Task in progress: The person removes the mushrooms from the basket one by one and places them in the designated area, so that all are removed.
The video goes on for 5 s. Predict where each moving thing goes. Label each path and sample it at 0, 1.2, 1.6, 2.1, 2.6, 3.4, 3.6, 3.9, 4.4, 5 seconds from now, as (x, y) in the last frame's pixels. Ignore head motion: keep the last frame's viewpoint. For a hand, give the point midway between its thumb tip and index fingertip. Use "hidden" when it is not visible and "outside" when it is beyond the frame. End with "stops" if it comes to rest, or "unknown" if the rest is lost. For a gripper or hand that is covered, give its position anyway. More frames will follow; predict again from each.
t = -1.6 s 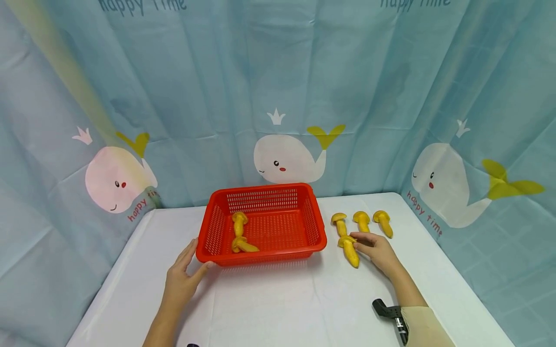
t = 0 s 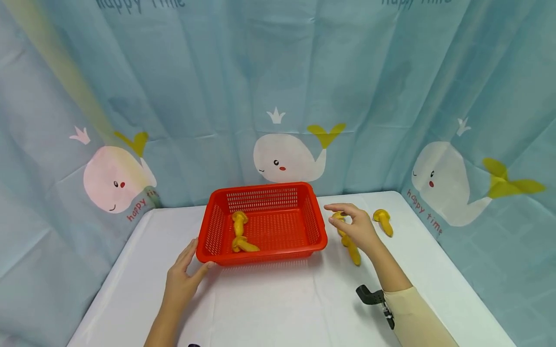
yellow mushroom: (245, 246) (245, 246) (245, 246) (245, 246) (245, 246) (245, 246) (245, 246) (244, 247) (241, 246) (238, 236)
right hand: (323, 214) (252, 213) (238, 215) (224, 223) (222, 227) (229, 239) (229, 240) (229, 242) (229, 241) (225, 226)

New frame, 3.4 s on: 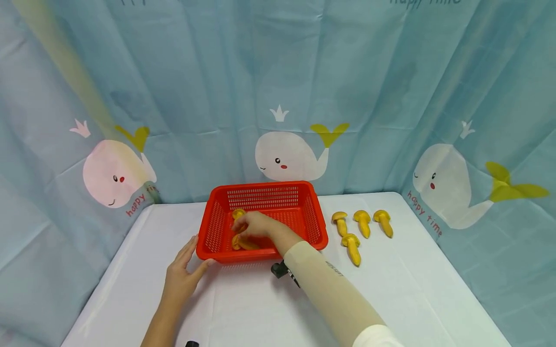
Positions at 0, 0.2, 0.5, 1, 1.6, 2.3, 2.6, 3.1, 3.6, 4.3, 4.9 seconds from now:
yellow mushroom: (245, 244) (245, 244) (244, 245) (242, 244) (238, 234) (248, 227) (256, 229) (269, 235) (286, 236) (315, 244) (336, 247)
right hand: (229, 236) (229, 238) (229, 240) (229, 238) (226, 224) (237, 216) (246, 216) (260, 220) (278, 223) (308, 231) (331, 234)

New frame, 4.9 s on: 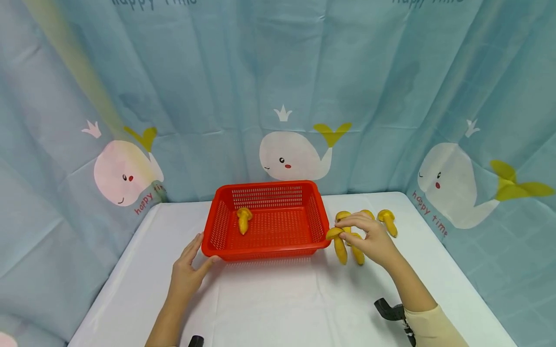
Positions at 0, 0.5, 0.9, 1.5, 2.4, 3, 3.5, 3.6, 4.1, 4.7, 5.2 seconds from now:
yellow mushroom: (338, 245) (345, 244) (352, 241) (364, 238) (374, 238) (377, 244) stops
right hand: (334, 232) (342, 232) (349, 230) (359, 226) (370, 226) (373, 230) (372, 234) stops

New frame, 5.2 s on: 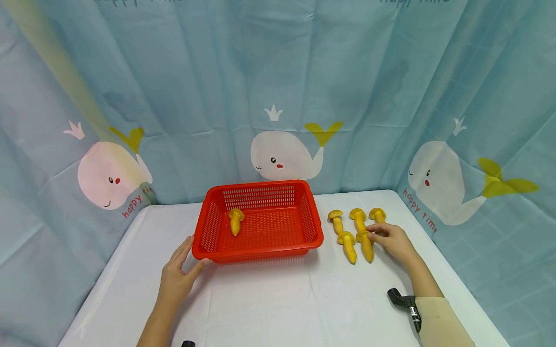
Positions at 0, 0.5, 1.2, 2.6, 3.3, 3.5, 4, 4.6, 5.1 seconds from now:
right hand: (364, 234) (364, 232) (361, 224) (324, 233) (300, 218) (288, 211) (260, 186) (233, 183) (228, 192)

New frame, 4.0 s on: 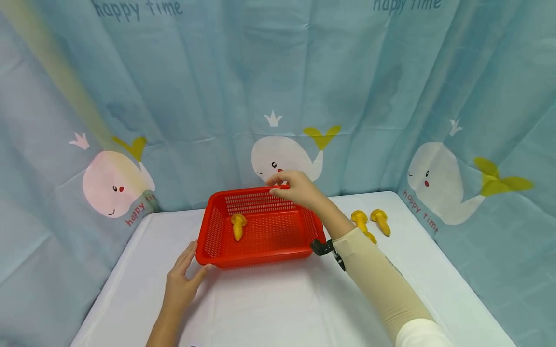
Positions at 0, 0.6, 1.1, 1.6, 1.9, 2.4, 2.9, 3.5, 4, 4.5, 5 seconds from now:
yellow mushroom: (238, 227) (238, 227) (238, 227) (238, 227) (238, 227) (237, 226) (236, 226) (235, 213) (231, 208) (234, 210) (240, 217)
right hand: (262, 189) (235, 187) (230, 197) (229, 207) (231, 212) (232, 218) (229, 217) (227, 204) (223, 198) (225, 198) (235, 206)

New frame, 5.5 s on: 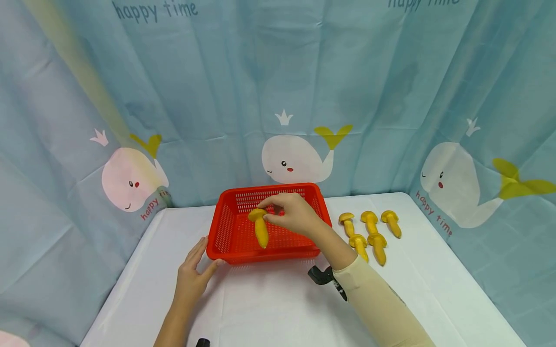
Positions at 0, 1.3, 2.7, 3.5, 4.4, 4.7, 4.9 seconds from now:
yellow mushroom: (260, 227) (296, 247) (336, 250) (352, 237) (372, 228) (380, 229) (386, 228)
right hand: (255, 215) (293, 235) (335, 239) (352, 228) (373, 219) (381, 217) (386, 216)

